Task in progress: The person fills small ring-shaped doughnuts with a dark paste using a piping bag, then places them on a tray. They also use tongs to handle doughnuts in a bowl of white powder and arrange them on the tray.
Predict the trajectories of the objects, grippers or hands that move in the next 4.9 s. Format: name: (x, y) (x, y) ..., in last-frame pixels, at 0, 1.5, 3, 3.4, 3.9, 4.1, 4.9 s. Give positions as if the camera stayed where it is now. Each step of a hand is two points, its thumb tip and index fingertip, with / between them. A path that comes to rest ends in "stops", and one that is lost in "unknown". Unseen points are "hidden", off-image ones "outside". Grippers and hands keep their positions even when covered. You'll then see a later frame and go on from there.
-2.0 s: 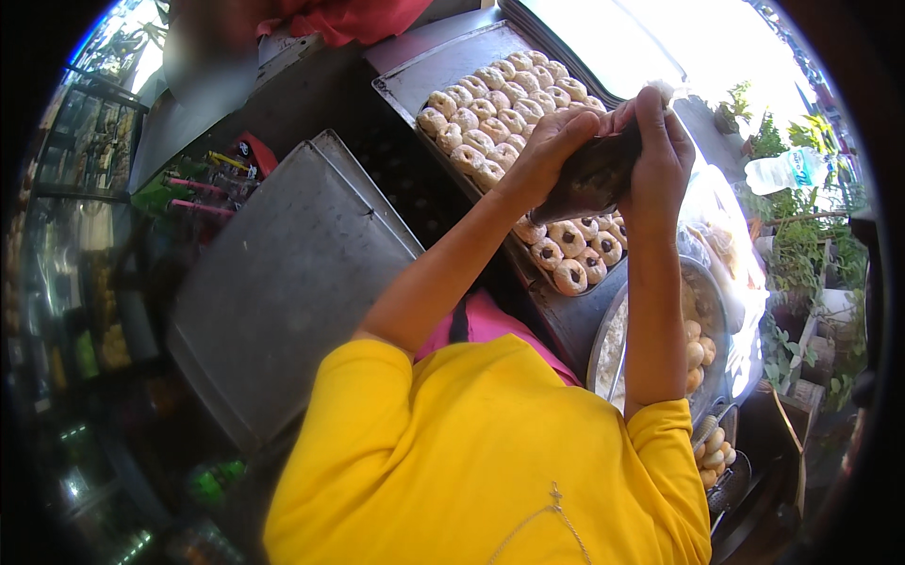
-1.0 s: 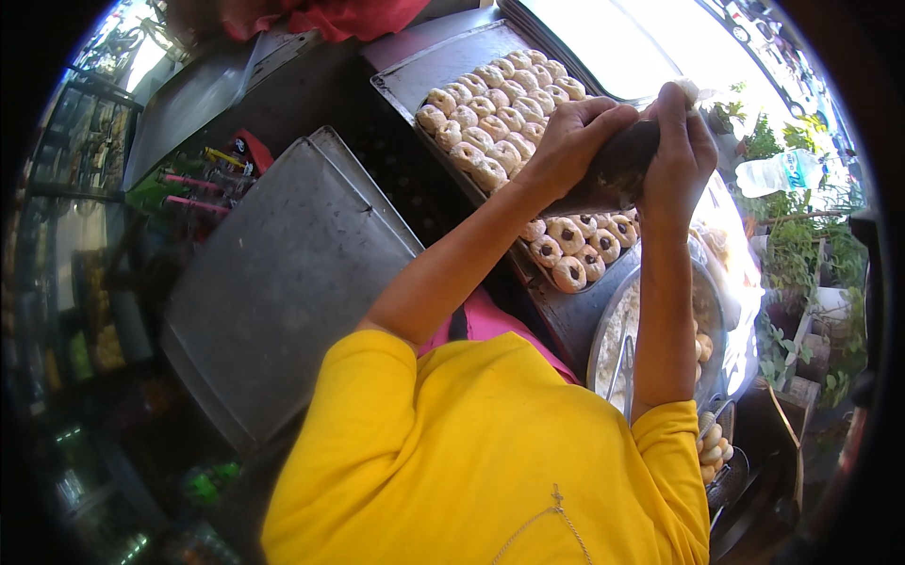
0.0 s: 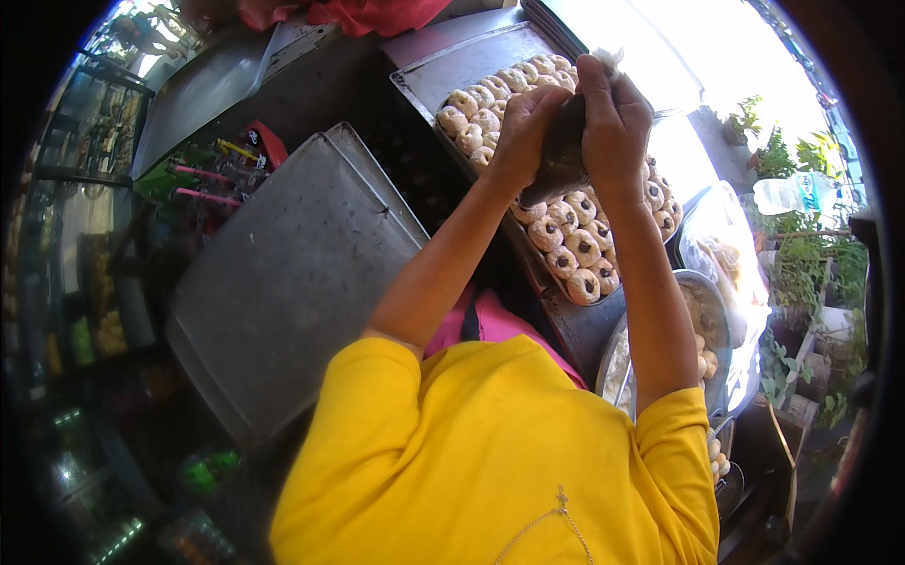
piping bag of dark paste: (563, 145) (608, 117) (667, 105) (644, 117) (672, 115) (688, 104) (655, 100)
left hand: (558, 88)/(578, 106) (604, 67)/(618, 91) (662, 57)/(669, 85) (648, 78)/(652, 102) (676, 79)/(676, 105) (687, 61)/(689, 90) (657, 62)/(663, 88)
right hand: (590, 62)/(580, 86) (646, 52)/(630, 64) (713, 53)/(696, 57) (680, 66)/(663, 78) (716, 69)/(698, 77) (736, 62)/(719, 68) (689, 51)/(673, 64)

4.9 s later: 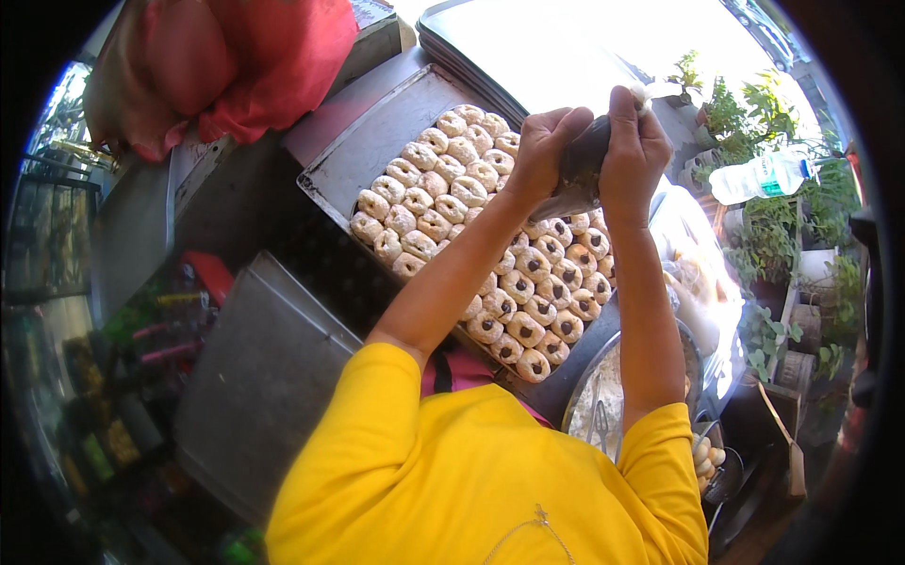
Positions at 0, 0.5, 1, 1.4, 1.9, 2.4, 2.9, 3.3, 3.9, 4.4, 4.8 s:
piping bag of dark paste: (581, 164) (610, 146) (580, 142) (609, 144) (651, 139) (633, 139) (659, 135) (622, 93) (617, 97) (600, 98) (581, 113)
left hand: (579, 109)/(590, 137) (603, 90)/(612, 124) (571, 92)/(586, 123) (604, 92)/(611, 125) (645, 85)/(647, 119) (634, 94)/(638, 122) (661, 88)/(661, 117) (615, 46)/(626, 76) (612, 52)/(622, 79) (584, 51)/(593, 84) (568, 66)/(578, 98)
right hand: (619, 92)/(600, 108) (657, 76)/(636, 86) (604, 75)/(591, 91) (644, 78)/(628, 84) (700, 82)/(682, 91) (674, 85)/(660, 95) (706, 83)/(689, 89) (663, 38)/(645, 46) (657, 41)/(640, 56) (638, 36)/(620, 52) (614, 49)/(597, 62)

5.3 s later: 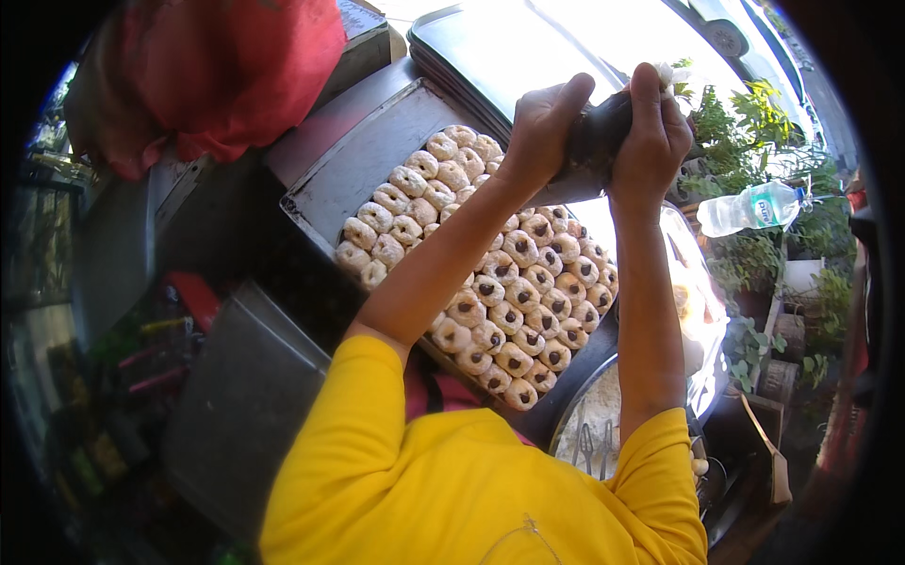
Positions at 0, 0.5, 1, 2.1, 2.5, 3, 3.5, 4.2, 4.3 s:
piping bag of dark paste: (594, 141) (570, 153) (581, 117) (574, 88) (550, 106) (569, 86) (535, 81) (556, 62) (550, 57)
left hand: (576, 83)/(582, 122) (556, 96)/(563, 136) (560, 59)/(570, 97) (556, 36)/(566, 74) (537, 55)/(551, 91) (550, 33)/(564, 71) (522, 32)/(536, 64) (541, 16)/(548, 54) (531, 9)/(539, 45)
right hand: (649, 76)/(624, 88) (616, 82)/(592, 98) (634, 50)/(608, 64) (621, 23)/(600, 41) (584, 39)/(565, 60) (608, 21)/(588, 35) (563, 16)/(546, 37) (594, 2)/(574, 16) outside/(570, 7)

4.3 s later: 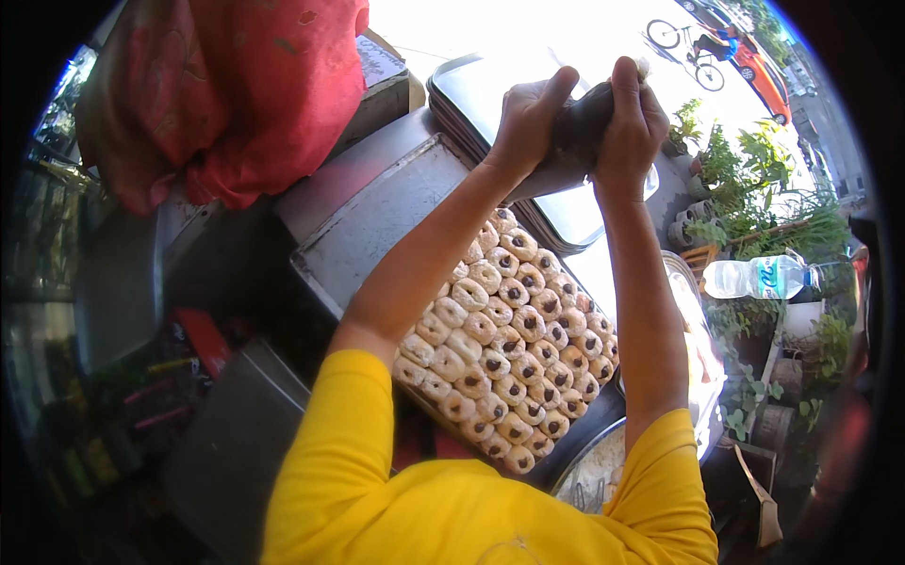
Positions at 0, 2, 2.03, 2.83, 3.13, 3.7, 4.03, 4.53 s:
piping bag of dark paste: (577, 133) (523, 122) (521, 119) (501, 143) (493, 161) (510, 153) (534, 155) (543, 161)
left hand: (563, 75)/(565, 114) (491, 63)/(517, 86) (489, 63)/(514, 91) (468, 89)/(504, 111) (489, 101)/(505, 133) (512, 84)/(525, 119) (524, 88)/(542, 123) (541, 101)/(551, 139)
right hand: (628, 64)/(604, 78) (574, 50)/(547, 72) (568, 47)/(541, 69) (548, 76)/(514, 93) (522, 78)/(505, 110) (549, 65)/(529, 99) (569, 67)/(552, 100) (581, 85)/(562, 113)

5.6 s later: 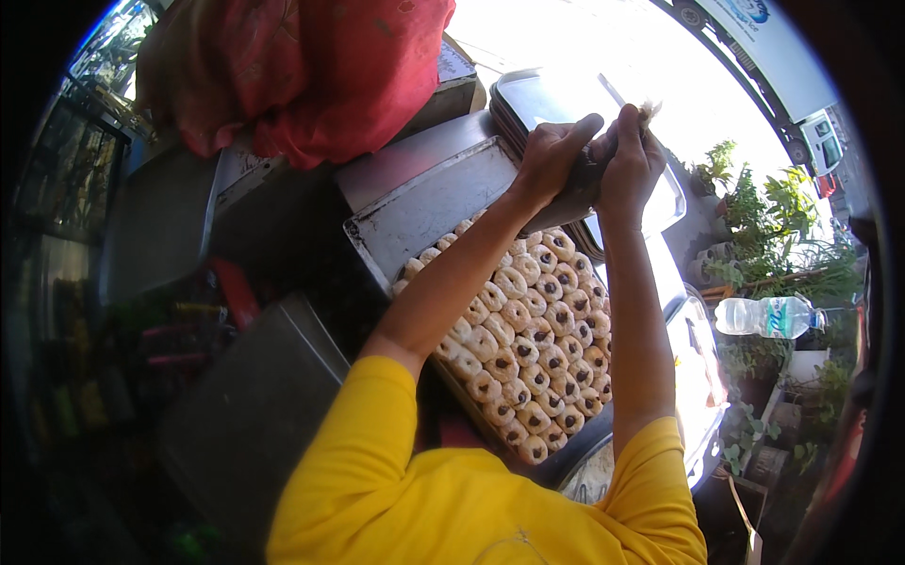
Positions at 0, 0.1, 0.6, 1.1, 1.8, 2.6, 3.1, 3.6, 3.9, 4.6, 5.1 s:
piping bag of dark paste: (584, 177) (585, 176) (541, 168) (542, 173) (553, 202) (582, 223) (614, 223) (580, 236) (576, 241) (606, 262) (614, 270)
left hand: (589, 121)/(594, 155) (591, 121)/(596, 154) (538, 102)/(550, 137) (547, 109)/(553, 142) (560, 141)/(564, 173) (587, 160)/(592, 191) (627, 169)/(622, 198) (590, 171)/(589, 202) (587, 178)/(587, 210) (615, 196)/(614, 228) (630, 210)/(625, 239)
right hand: (630, 109)/(610, 135) (632, 108)/(611, 133) (579, 90)/(559, 120) (584, 93)/(564, 122) (596, 125)/(576, 151) (626, 147)/(603, 170) (669, 160)/(645, 182) (632, 163)/(606, 191) (628, 170)/(602, 192) (661, 193)/(636, 215) (677, 211)/(649, 226)

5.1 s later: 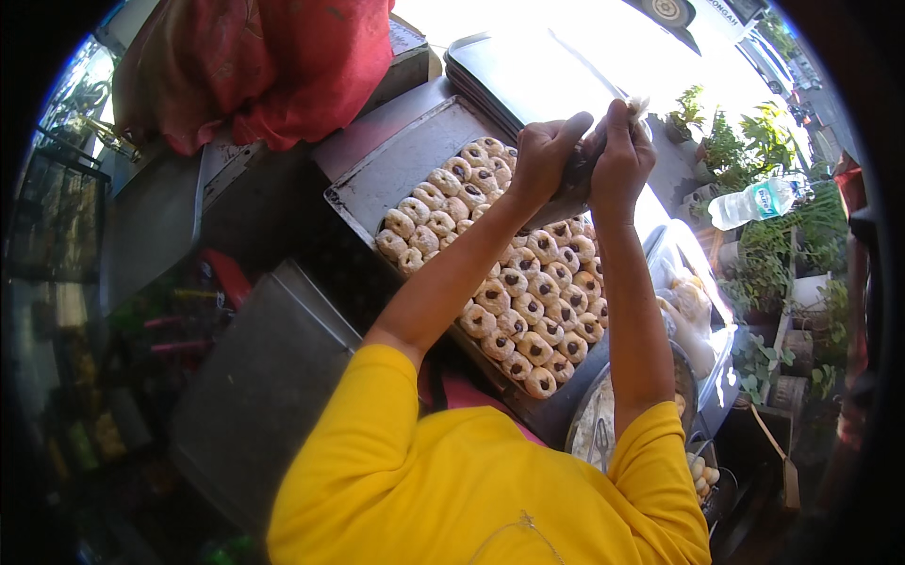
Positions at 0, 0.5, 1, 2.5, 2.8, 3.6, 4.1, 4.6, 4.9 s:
piping bag of dark paste: (577, 175) (564, 179) (568, 186) (552, 195) (507, 217) (518, 222) (520, 246) (508, 221) (465, 225)
left hand: (579, 119)/(583, 151) (561, 118)/(567, 152) (568, 127)/(570, 161) (544, 127)/(551, 163) (502, 151)/(513, 180) (504, 150)/(518, 185) (517, 178)/(522, 208) (495, 142)/(509, 172) (447, 154)/(469, 179)
right hand: (619, 105)/(597, 126) (609, 103)/(586, 130) (611, 112)/(590, 139) (599, 107)/(574, 138) (534, 127)/(517, 159) (556, 127)/(529, 164) (565, 153)/(537, 188) (554, 114)/(529, 150) (485, 128)/(471, 161)

